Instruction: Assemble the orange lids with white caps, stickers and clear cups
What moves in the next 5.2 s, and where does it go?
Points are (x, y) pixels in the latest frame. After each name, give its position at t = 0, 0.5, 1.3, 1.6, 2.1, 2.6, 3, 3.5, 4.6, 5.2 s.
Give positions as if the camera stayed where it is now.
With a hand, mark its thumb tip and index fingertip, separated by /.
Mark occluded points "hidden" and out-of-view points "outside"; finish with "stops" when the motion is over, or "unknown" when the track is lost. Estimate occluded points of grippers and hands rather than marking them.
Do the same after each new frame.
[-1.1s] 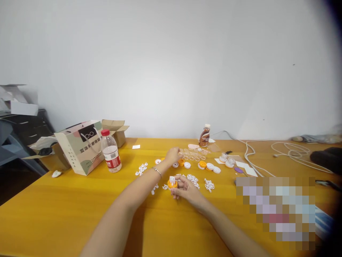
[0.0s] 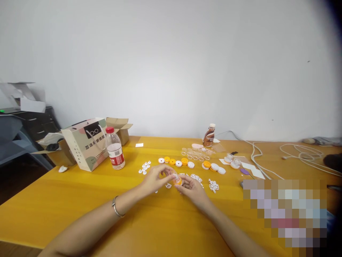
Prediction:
orange lid with white base and patterned insert: (178, 183) (176, 186) (174, 188) (175, 188) (173, 193) (173, 194) (175, 192) (175, 190) (176, 187) (177, 196)
clear plastic cup: (174, 177) (174, 181) (172, 183) (173, 184) (171, 188) (171, 188) (172, 187) (171, 186) (173, 182) (175, 190)
left hand: (175, 177)/(175, 173) (172, 178)/(177, 177) (173, 184)/(175, 181) (176, 183)/(172, 182) (172, 185)/(174, 183) (172, 187)/(176, 184) (172, 189)/(177, 185) (174, 191)/(178, 181) (174, 185)/(177, 179) (178, 191)/(179, 190)
right hand: (175, 185)/(173, 178) (174, 188)/(171, 184) (173, 191)/(170, 190) (172, 192)/(169, 189) (172, 194)/(170, 194) (173, 195)/(170, 194) (173, 193)/(170, 192) (173, 193)/(169, 188) (174, 191)/(170, 185) (174, 199)/(172, 196)

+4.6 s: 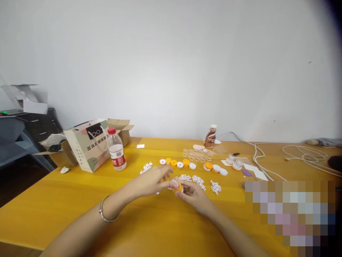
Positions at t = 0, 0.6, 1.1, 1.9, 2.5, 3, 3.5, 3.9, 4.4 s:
orange lid with white base and patterned insert: (179, 188) (180, 197) (188, 177) (219, 175) (242, 174) stops
clear plastic cup: (175, 183) (178, 192) (188, 171) (220, 170) (243, 170) stops
small white disc: hidden hidden hidden hidden (145, 172) (149, 175) (174, 203) stops
white round cap with center hole: (162, 161) (162, 161) (162, 161) (162, 161) (162, 161) (162, 161) (162, 161) (163, 162) (173, 182)
left hand: (176, 187)/(179, 180) (180, 192)/(181, 192) (182, 197)/(183, 181) (185, 234)/(191, 223) (143, 169)/(143, 167) (148, 174)/(149, 176) (173, 190)/(174, 182) (165, 162)/(164, 160) (174, 185)/(176, 177)
right hand: (177, 192)/(172, 186) (176, 200)/(174, 198) (185, 179)/(184, 173) unknown

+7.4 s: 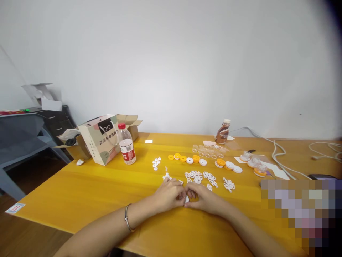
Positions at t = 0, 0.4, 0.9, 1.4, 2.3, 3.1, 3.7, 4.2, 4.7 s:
white round cap with center hole: (186, 198) (185, 181) (188, 178) (187, 179) (185, 181) (188, 182) (185, 181) (185, 184) (183, 184)
small white plastic piece: hidden hidden (166, 175) (167, 176) (180, 177) hidden hidden hidden hidden
small white plastic piece: hidden hidden hidden hidden hidden hidden (168, 175) (171, 174) (180, 180)
left hand: (184, 199)/(183, 198) (176, 177)/(177, 177) (165, 181)/(168, 178) (169, 177)/(170, 178) (179, 177)/(179, 178) (168, 175)/(168, 176) (169, 176)/(170, 178) (171, 174)/(171, 173) (180, 179)/(182, 181)
right hand: (187, 204)/(187, 198) (185, 185)/(185, 176) (187, 182)/(187, 174) (186, 184)/(187, 176) (185, 184)/(185, 177) (187, 183)/(186, 177) (186, 185)/(183, 176) (186, 186)/(181, 176) (183, 187)/(180, 177)

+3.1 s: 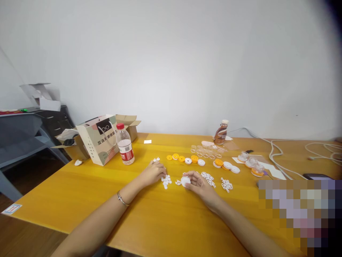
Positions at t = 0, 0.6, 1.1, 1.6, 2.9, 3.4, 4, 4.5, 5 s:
white round cap with center hole: (185, 181) (183, 181) (183, 183) (180, 184) (184, 178) (199, 167) (194, 170) (189, 175) (186, 178)
orange round lid: (219, 163) (219, 163) (219, 163) (219, 163) (219, 163) (207, 161) (195, 159) (178, 170) (181, 177)
small white plastic piece: hidden (167, 175) (169, 174) (178, 180) hidden hidden hidden hidden hidden
left hand: (166, 175)/(166, 176) (168, 176)/(168, 178) (169, 174)/(169, 173) (179, 179)/(180, 180) (179, 173)/(178, 173) unknown
right hand: (185, 183)/(184, 177) (184, 184)/(181, 176) (184, 186)/(179, 176) (181, 187)/(178, 177) (187, 180)/(184, 172) (200, 172)/(201, 161) (194, 175)/(196, 165) (187, 179)/(190, 171) (183, 183)/(185, 175)

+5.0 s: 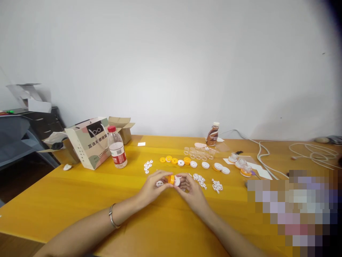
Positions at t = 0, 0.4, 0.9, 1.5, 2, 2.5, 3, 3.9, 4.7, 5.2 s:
white round cap with center hole: (177, 181) (176, 183) (173, 188) (173, 203) (180, 221) stops
orange round lid: (172, 179) (172, 182) (170, 185) (171, 198) (180, 214) stops
white patterned sticker piece: hidden hidden hidden hidden (214, 183) (202, 172) (188, 175) (182, 177) (181, 180) (186, 176)
small white patterned sticker piece: (170, 185) (170, 185) (170, 185) (170, 185) (172, 184) (175, 184) (177, 183) (179, 179) (180, 181) hidden
left hand: (172, 186)/(173, 175) (173, 187)/(174, 177) (173, 189)/(172, 183) (172, 205)/(178, 196) (178, 190)/(180, 186) (184, 191)/(185, 190) (179, 184)/(178, 185) (178, 180)/(182, 176) (180, 184)/(183, 178) (180, 186)/(183, 183)
right hand: (174, 185)/(176, 177) (174, 188)/(174, 179) (175, 192)/(170, 188) (193, 176)/(192, 173) (213, 180)/(213, 178) (201, 171)/(200, 171) (188, 173)/(190, 173) (183, 180)/(182, 176) (181, 181)/(181, 179) (186, 174)/(186, 172)

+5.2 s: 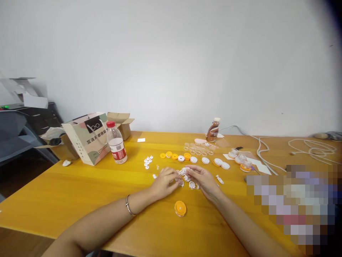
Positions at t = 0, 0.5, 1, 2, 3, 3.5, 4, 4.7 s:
white round cap with center hole: (180, 215) (180, 215) (180, 215) (180, 215) (180, 215) (180, 215) (180, 214) (178, 206)
orange round lid: (180, 208) (180, 208) (180, 208) (180, 208) (180, 208) (180, 208) (180, 207) (178, 201)
white patterned sticker piece: (186, 171) (187, 171) (183, 171) (181, 173) (181, 174) (181, 173) (171, 170) (178, 196)
white patterned sticker piece: (181, 183) (181, 184) (177, 175) (178, 173) (179, 174) (179, 174) hidden hidden
left hand: (181, 181)/(183, 178) (180, 187)/(182, 186) (177, 180)/(178, 178) (178, 177)/(181, 168) (181, 182)/(182, 170) (181, 178)/(181, 169) (171, 170)/(174, 166) (179, 199)/(182, 196)
right hand: (187, 170)/(186, 167) (187, 169)/(187, 168) (185, 171)/(186, 169) (181, 176)/(180, 170) (181, 175)/(182, 168) (185, 172)/(189, 167) (184, 212)/(181, 193) (181, 207)/(178, 199)

